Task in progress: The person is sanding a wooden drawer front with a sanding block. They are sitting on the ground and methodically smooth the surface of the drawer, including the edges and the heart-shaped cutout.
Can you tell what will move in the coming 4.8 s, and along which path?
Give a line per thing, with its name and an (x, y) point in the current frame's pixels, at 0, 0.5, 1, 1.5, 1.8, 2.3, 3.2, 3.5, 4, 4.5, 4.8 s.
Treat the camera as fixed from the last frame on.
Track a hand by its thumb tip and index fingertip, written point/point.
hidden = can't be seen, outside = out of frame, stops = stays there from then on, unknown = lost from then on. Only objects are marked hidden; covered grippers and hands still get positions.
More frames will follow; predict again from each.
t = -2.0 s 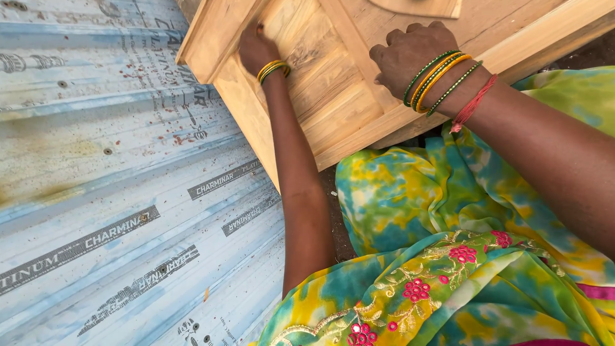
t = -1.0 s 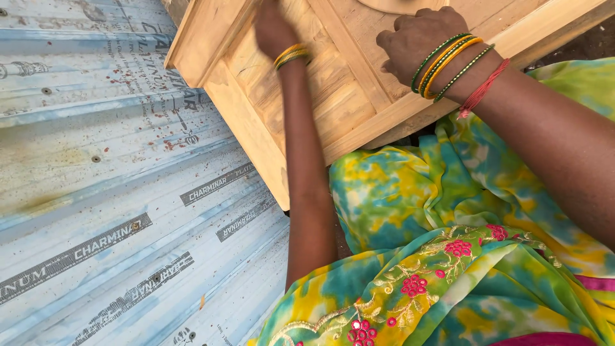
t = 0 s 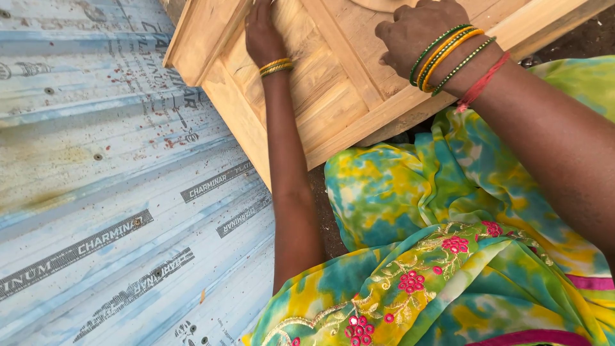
small maroon sandpaper piece: (233, 40) (224, 44) (210, 75) (200, 76) (187, 70) outside (223, 24) (201, 56) (216, 67) (230, 76) (242, 76)
left hand: (258, 23)/(261, 4) (228, 56)/(232, 50) (209, 77)/(209, 65) (204, 81)/(206, 69) (195, 76)/(197, 67) (256, 25)/outside (228, 39)/(228, 30) (201, 62)/(212, 69) (214, 65)/(217, 57) (236, 86)/(231, 70) (246, 87)/(236, 75)
right hand: (383, 61)/(388, 38) (372, 61)/(375, 37) (352, 80)/(353, 60) (350, 83)/(352, 62) (350, 84)/(351, 62) (345, 84)/(346, 64) (349, 65)/(350, 47) (353, 58)/(354, 39) (360, 53)/(360, 32) (368, 80)/(361, 60) (370, 89)/(365, 68)

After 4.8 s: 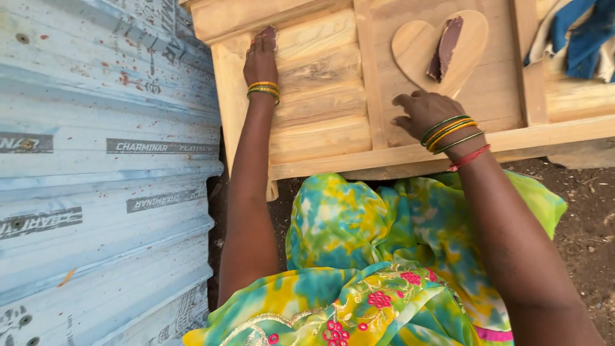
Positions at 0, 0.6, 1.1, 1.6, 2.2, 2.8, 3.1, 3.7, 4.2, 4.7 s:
small maroon sandpaper piece: (267, 37) (269, 39) (261, 47) (273, 42) (272, 37) (273, 36) (344, 88) (323, 136) (326, 148) (318, 156)
left hand: (265, 49)/(262, 32) (273, 55)/(276, 32) (269, 64)/(265, 42) (279, 60)/(277, 45) (267, 52)/(270, 29) (281, 40)/(281, 42) (339, 98)/(338, 85) (311, 150)/(306, 134) (325, 158)/(322, 140) (294, 153)/(279, 142)
right hand: (394, 121)/(397, 103) (397, 122)/(398, 102) (401, 121)/(402, 100) (401, 118)/(402, 97) (405, 118)/(407, 97) (403, 117)/(406, 98) (388, 99)/(405, 56) (342, 140)/(341, 131) (334, 159)/(330, 148) (324, 161)/(328, 153)

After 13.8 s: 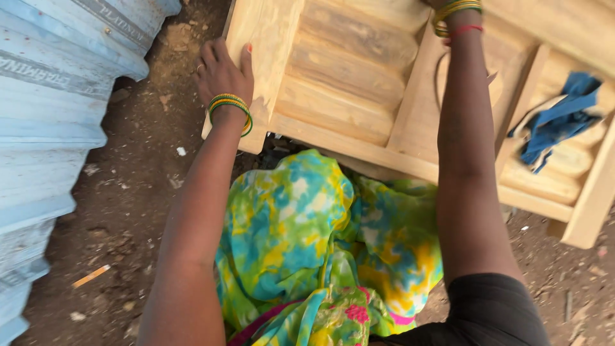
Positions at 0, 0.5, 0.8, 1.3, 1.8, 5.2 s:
small maroon sandpaper piece: hidden hidden hidden hidden (446, 19) (413, 128)
left hand: (249, 49)/(224, 44) (245, 46)/(220, 44) (243, 42)/(212, 35) (242, 46)/(243, 67) (249, 57)/(253, 73) (232, 36)/(217, 34)

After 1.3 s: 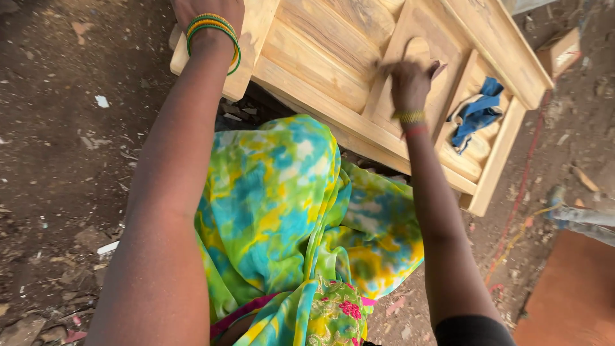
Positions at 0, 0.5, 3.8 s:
small maroon sandpaper piece: hidden (411, 17) (383, 105)
left hand: outside/(217, 11) (227, 1)/(227, 22) outside
right hand: (395, 73)/(389, 72) (412, 22)/(411, 26) (385, 111)/(396, 100)

